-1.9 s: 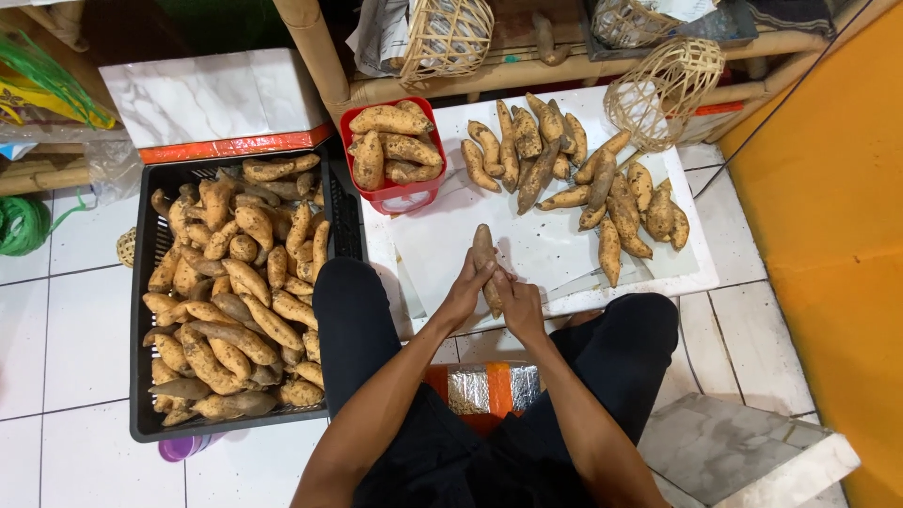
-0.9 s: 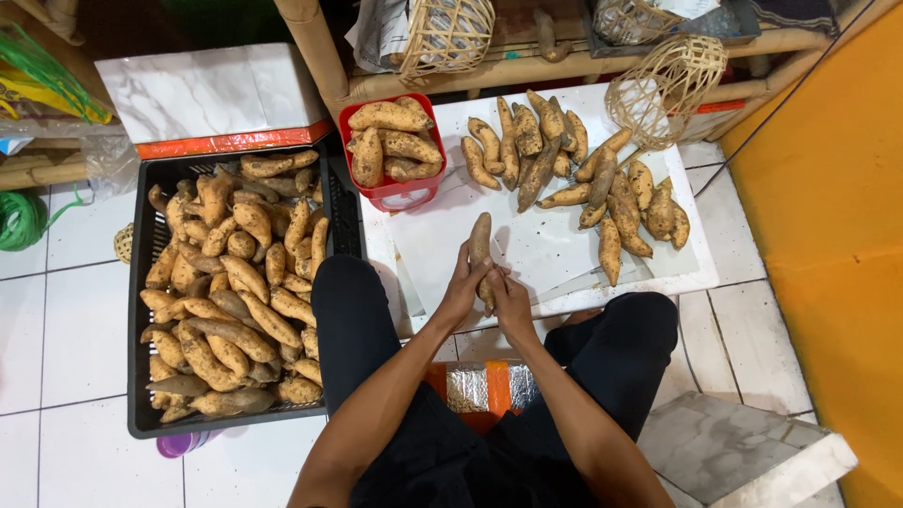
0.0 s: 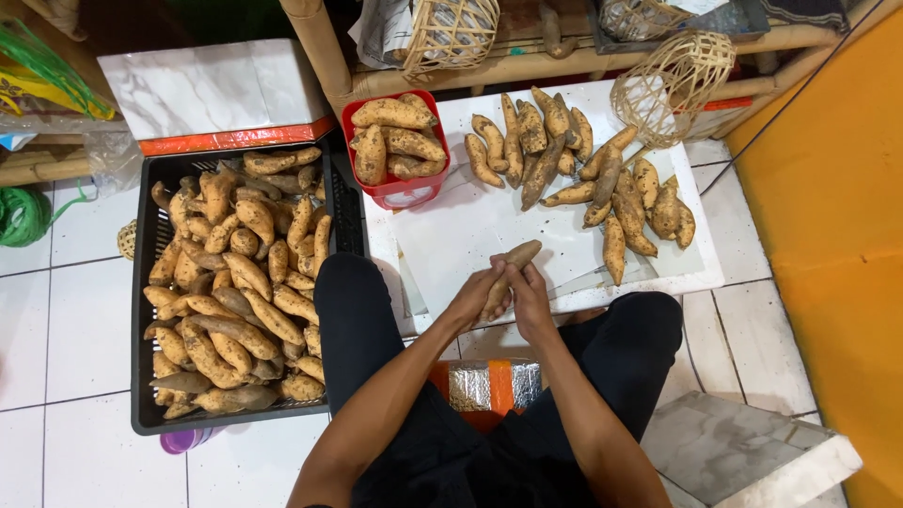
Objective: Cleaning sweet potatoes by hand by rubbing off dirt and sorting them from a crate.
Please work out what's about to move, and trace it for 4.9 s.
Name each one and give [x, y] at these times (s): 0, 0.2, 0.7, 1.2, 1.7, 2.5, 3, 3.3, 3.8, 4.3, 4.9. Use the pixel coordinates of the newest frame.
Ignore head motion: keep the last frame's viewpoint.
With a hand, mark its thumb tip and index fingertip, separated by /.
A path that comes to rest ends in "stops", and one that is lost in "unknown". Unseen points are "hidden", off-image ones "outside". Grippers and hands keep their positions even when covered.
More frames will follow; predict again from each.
long brown sweet potato: [506, 274] [513, 275] [509, 265] [519, 268] [518, 269] [525, 281] [518, 274] [523, 273] [522, 286] [511, 279] [476, 278]
left hand: [502, 262]/[514, 280] [516, 285]/[520, 293] [522, 299]/[520, 294] [528, 298]/[509, 284] [530, 302]/[522, 304] [521, 320]/[523, 307] [504, 307]/[498, 278] [514, 300]/[512, 281] [518, 303]/[517, 278] [508, 291]/[502, 269] [477, 249]/[477, 254]
right hand: [508, 260]/[501, 258] [530, 263]/[504, 259] [512, 260]/[500, 257] [511, 259]/[522, 253] [535, 259]/[519, 243] [533, 267]/[540, 235] [529, 255]/[544, 240] [534, 257]/[535, 237] [531, 256]/[533, 280] [529, 262]/[532, 286] [492, 269]/[478, 290]

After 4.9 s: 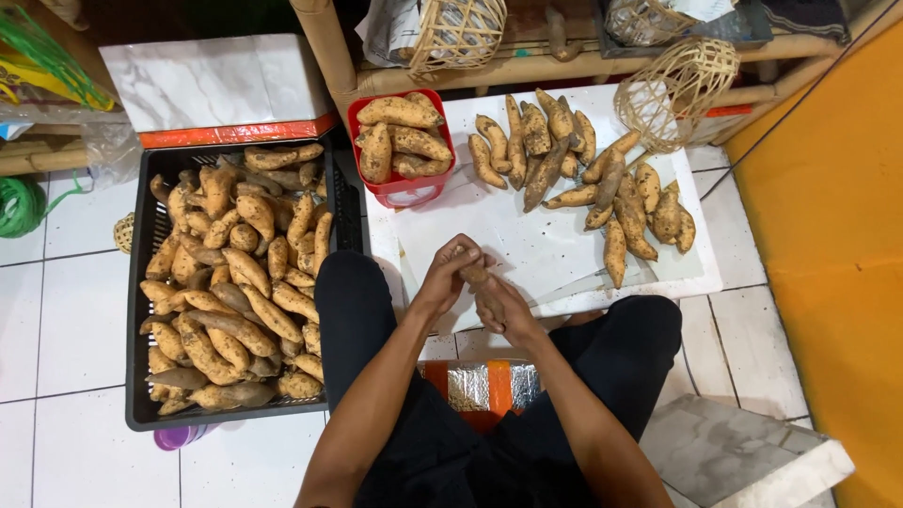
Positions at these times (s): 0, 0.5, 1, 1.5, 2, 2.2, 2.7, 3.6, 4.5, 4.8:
long brown sweet potato: [477, 279] [465, 294] [460, 282] [478, 300] [494, 274] [483, 274] [496, 267] [494, 269] [461, 285] [479, 264]
left hand: [478, 250]/[478, 255] [460, 241]/[452, 265] [439, 240]/[442, 263] [479, 270]/[468, 272] [511, 269]/[513, 250] [492, 262]/[498, 257] [517, 278]/[513, 252] [512, 274]/[513, 272] [464, 241]/[462, 254] [502, 263]/[494, 264]
right hand: [492, 270]/[478, 292] [475, 280]/[469, 312] [470, 300]/[472, 276] [471, 326]/[481, 331] [492, 298]/[498, 280] [469, 307]/[473, 290] [489, 286]/[493, 300] [492, 283]/[502, 308] [471, 305]/[471, 320] [486, 284]/[484, 309]

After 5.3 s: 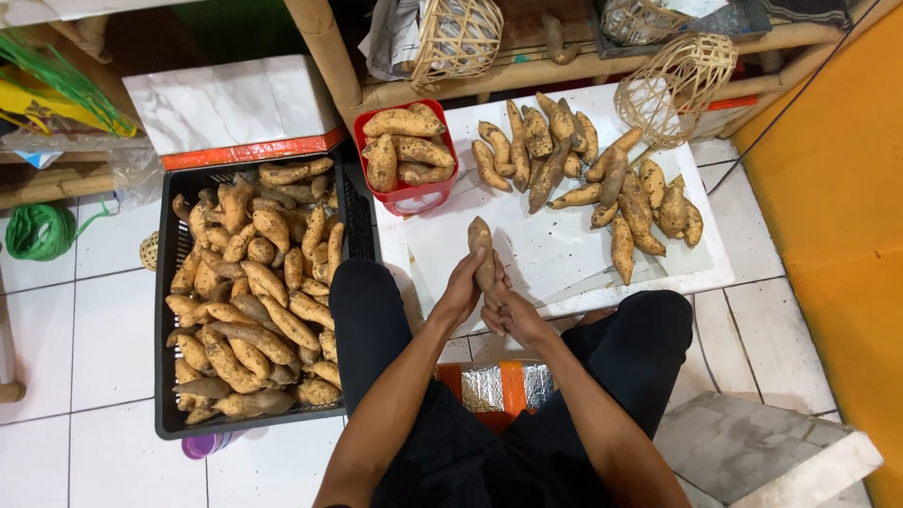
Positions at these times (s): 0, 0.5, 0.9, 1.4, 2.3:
long brown sweet potato: [484, 267] [487, 263] [487, 257] [506, 258] [493, 268]
left hand: [484, 248]/[500, 256] [495, 252]/[499, 257] [500, 261]/[487, 253] [505, 260]/[510, 242] [503, 262]/[495, 238]
right hand: [498, 279]/[494, 310] [494, 281]/[490, 305] [493, 282]/[507, 294] [523, 266]/[511, 299] [501, 271]/[491, 297]

